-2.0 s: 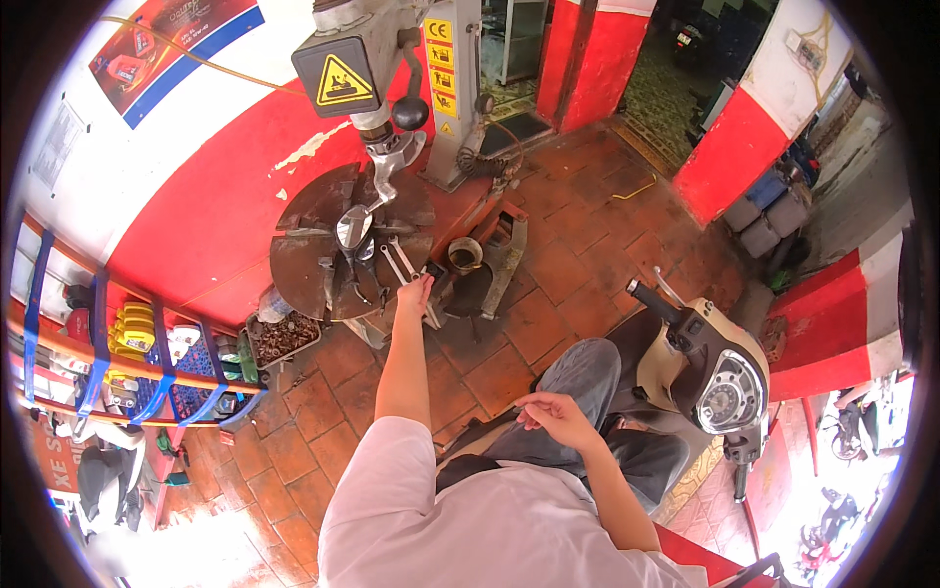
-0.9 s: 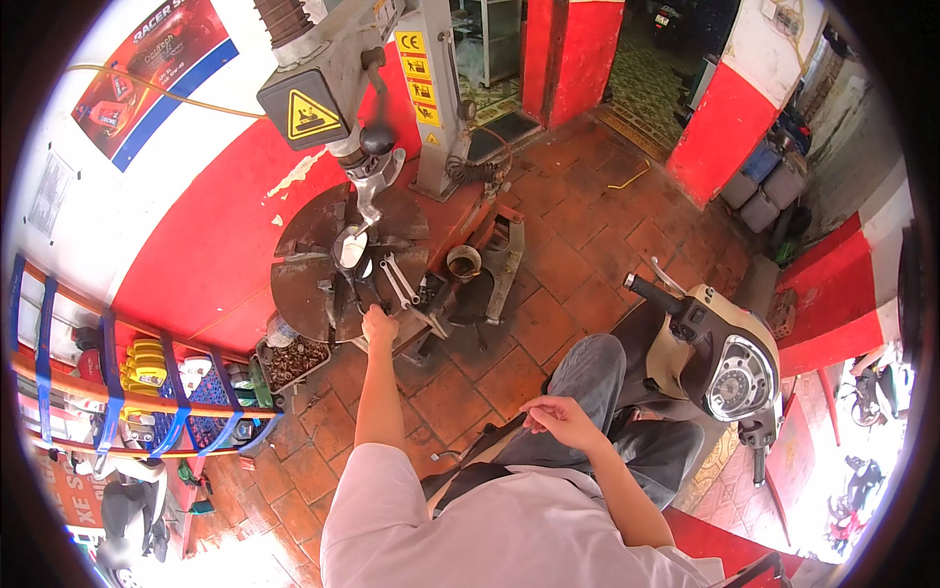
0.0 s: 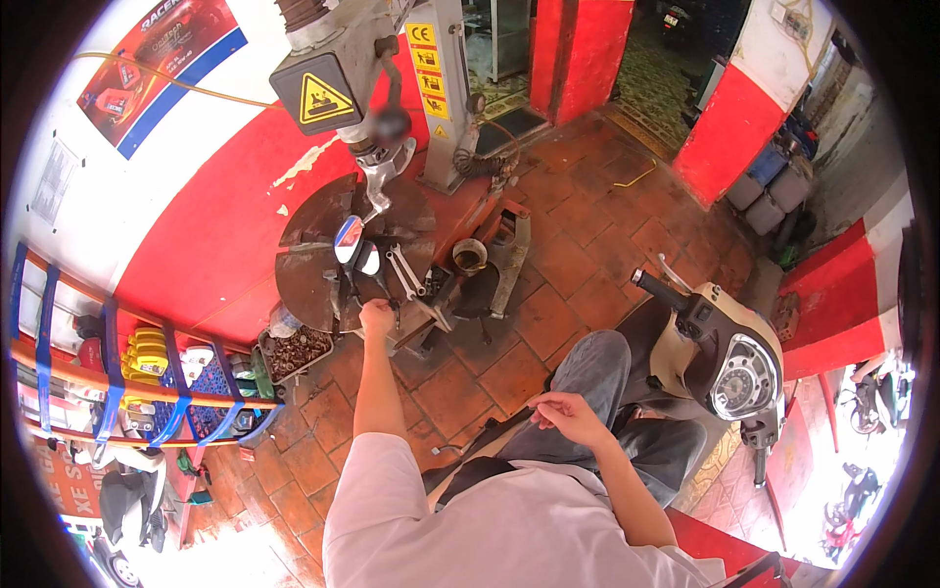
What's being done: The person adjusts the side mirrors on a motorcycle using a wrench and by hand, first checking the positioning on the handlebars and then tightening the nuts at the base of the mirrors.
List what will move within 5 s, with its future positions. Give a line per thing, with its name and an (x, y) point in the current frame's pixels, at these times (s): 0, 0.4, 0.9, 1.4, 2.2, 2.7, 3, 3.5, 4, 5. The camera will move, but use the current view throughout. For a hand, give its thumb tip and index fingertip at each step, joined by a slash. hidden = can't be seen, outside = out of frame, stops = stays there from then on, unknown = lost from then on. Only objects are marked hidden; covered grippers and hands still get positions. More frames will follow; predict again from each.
black side mirror with stem: (348, 244) (346, 244) (346, 244) (333, 236) (683, 336) (822, 300) (815, 282) (806, 281) (866, 404) (826, 474)
left hand: (386, 305)/(383, 304) (369, 303)/(355, 309) (359, 289)/(359, 298) (345, 288)/(353, 293) (569, 386)/(570, 395) (710, 326)/(715, 319) (722, 275)/(722, 268) (712, 277)/(711, 271) (790, 391)/(793, 379) (781, 416)/(784, 411)
right hand: (541, 407)/(530, 407) (535, 412)/(525, 412) (529, 413)/(521, 414) (522, 401)/(512, 401) (627, 341)/(604, 331) (785, 297)/(775, 285) (782, 260)/(779, 258) (772, 260)/(771, 259) (843, 379)/(849, 367) (820, 427)/(814, 432)

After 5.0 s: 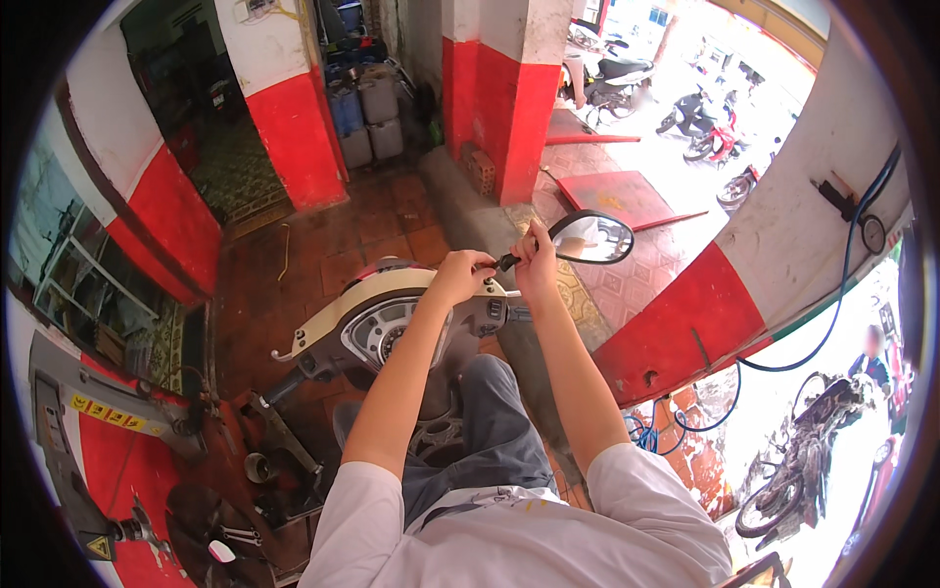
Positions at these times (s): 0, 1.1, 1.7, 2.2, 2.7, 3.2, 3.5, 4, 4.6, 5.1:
black side mirror with stem: (585, 238) (576, 265) (526, 287) (525, 281) (593, 267) (639, 326) (593, 329) (595, 348) (579, 335) (595, 339)
left hand: (493, 272)/(493, 263) (490, 272)/(494, 264) (491, 272)/(491, 268) (481, 271)/(489, 263) (502, 269)/(499, 261) (479, 352)/(466, 320) (461, 405)/(443, 378) (472, 434)/(456, 415) (515, 468)/(491, 464) (499, 460)/(492, 463)
right hand: (532, 222)/(534, 232) (524, 234)/(523, 251) (491, 266)/(493, 260) (496, 267)/(493, 261) (543, 233)/(541, 247) (627, 275)/(611, 306) (618, 310)/(595, 352) (640, 343)/(608, 377) (649, 367)/(614, 380) (656, 376)/(621, 385)

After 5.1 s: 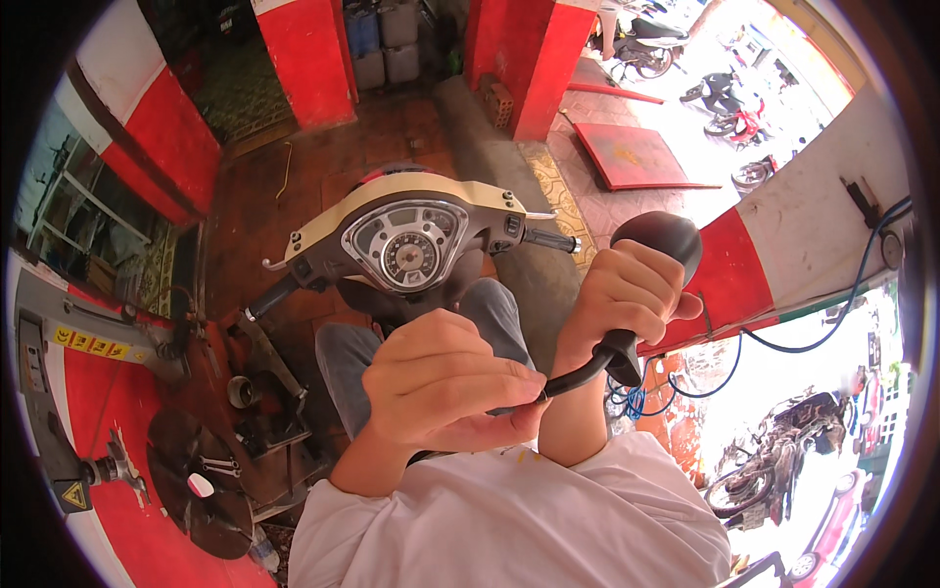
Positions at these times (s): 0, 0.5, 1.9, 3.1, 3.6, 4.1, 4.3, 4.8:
black side mirror with stem: (654, 247) (686, 266) (649, 305) (580, 221) (490, 193) (473, 181) (452, 139) (466, 102)
left hand: (532, 380)/(531, 380) (497, 301)/(484, 273) (504, 260)/(495, 243) (474, 164)/(473, 159) (456, 160)/(454, 159) stops
right hand: (707, 305)/(662, 312) (663, 266)/(643, 291) (571, 251)/(582, 278) (521, 178)/(531, 179) (505, 192)/(500, 158) (498, 193)/(501, 174) (485, 181)/(502, 162) (473, 145)/(500, 142)

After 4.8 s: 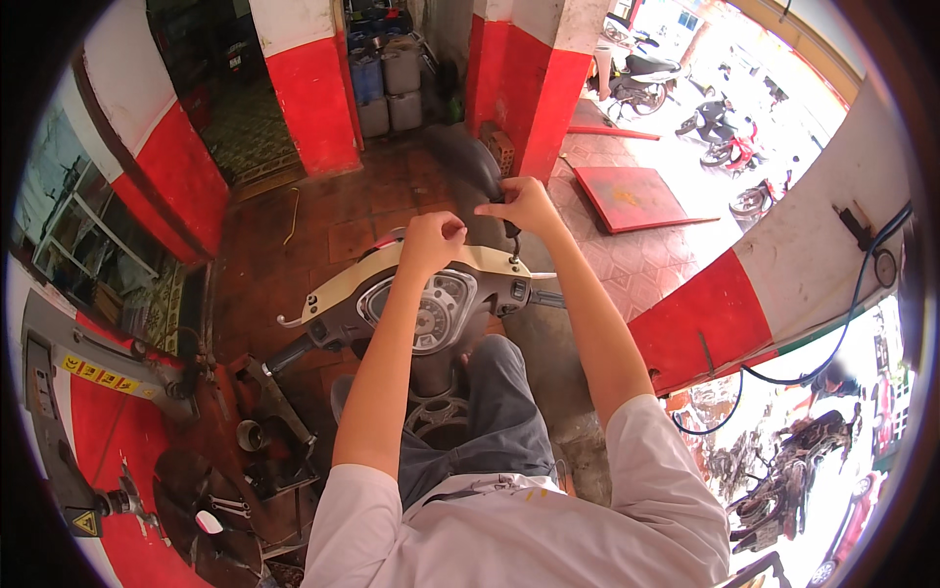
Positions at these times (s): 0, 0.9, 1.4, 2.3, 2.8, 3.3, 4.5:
black side mirror with stem: (473, 168) (552, 171) (614, 254) (530, 256) (476, 168) (566, 178) (541, 261)
left hand: (463, 230)/(460, 228) (464, 230)/(461, 229) (464, 229)/(461, 229) (460, 232)/(457, 229) (464, 231)/(461, 230) (466, 231)/(463, 229) (551, 277)/(535, 229)
right hand: (481, 211)/(506, 206) (538, 209)/(532, 192) (547, 251)/(551, 233) (527, 252)/(527, 241) (502, 217)/(515, 212) (537, 210)/(540, 210) (528, 251)/(533, 239)

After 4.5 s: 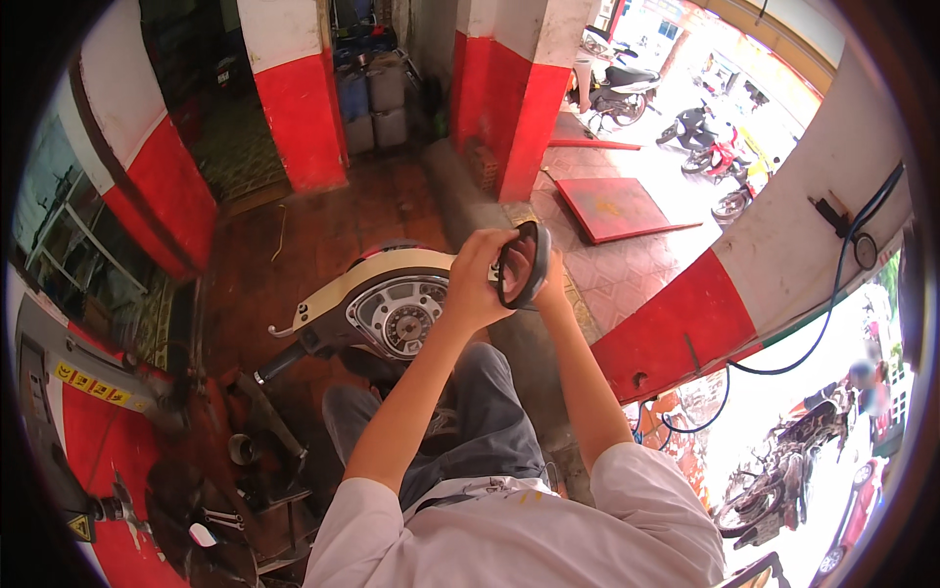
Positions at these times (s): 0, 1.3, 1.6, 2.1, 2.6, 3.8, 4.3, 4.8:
black side mirror with stem: (523, 265) (483, 168) (515, 173) (566, 198) (593, 250) (434, 221) (450, 177) (536, 285)
left hand: (533, 278)/(516, 233) (507, 218)/(494, 213) (517, 222)/(510, 211) (532, 233)/(532, 220) (533, 259)/(549, 242) (502, 213)/(485, 238) (509, 200)/(488, 217) (533, 261)/(536, 249)
right hand: (511, 257)/(515, 244) (494, 262)/(493, 258) (494, 264)/(493, 259) (497, 266)/(495, 263) (501, 269)/(501, 270) (492, 260)/(496, 262) (500, 263)/(495, 258) (510, 270)/(510, 257)

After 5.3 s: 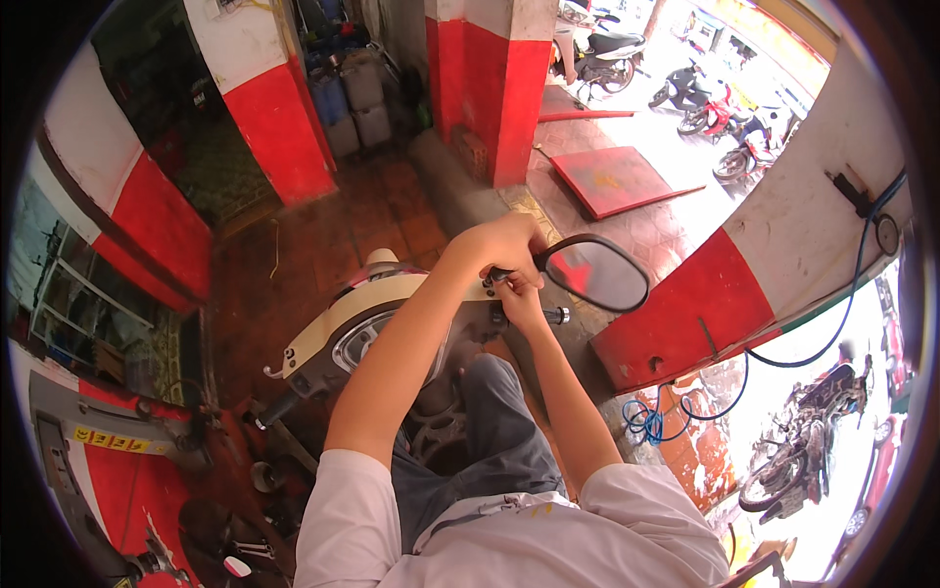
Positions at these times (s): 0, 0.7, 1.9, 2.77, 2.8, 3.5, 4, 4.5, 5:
black side mirror with stem: (590, 272) (455, 176) (498, 172) (570, 201) (556, 192) (584, 271) (425, 246) (461, 177) (557, 198)
left hand: (533, 285)/(529, 270) (493, 212)/(490, 213) (514, 218)/(510, 212) (548, 241)/(535, 227) (542, 235)/(529, 224) (531, 269)/(531, 246) (487, 261)/(485, 247) (501, 215)/(494, 219) (530, 239)/(526, 227)

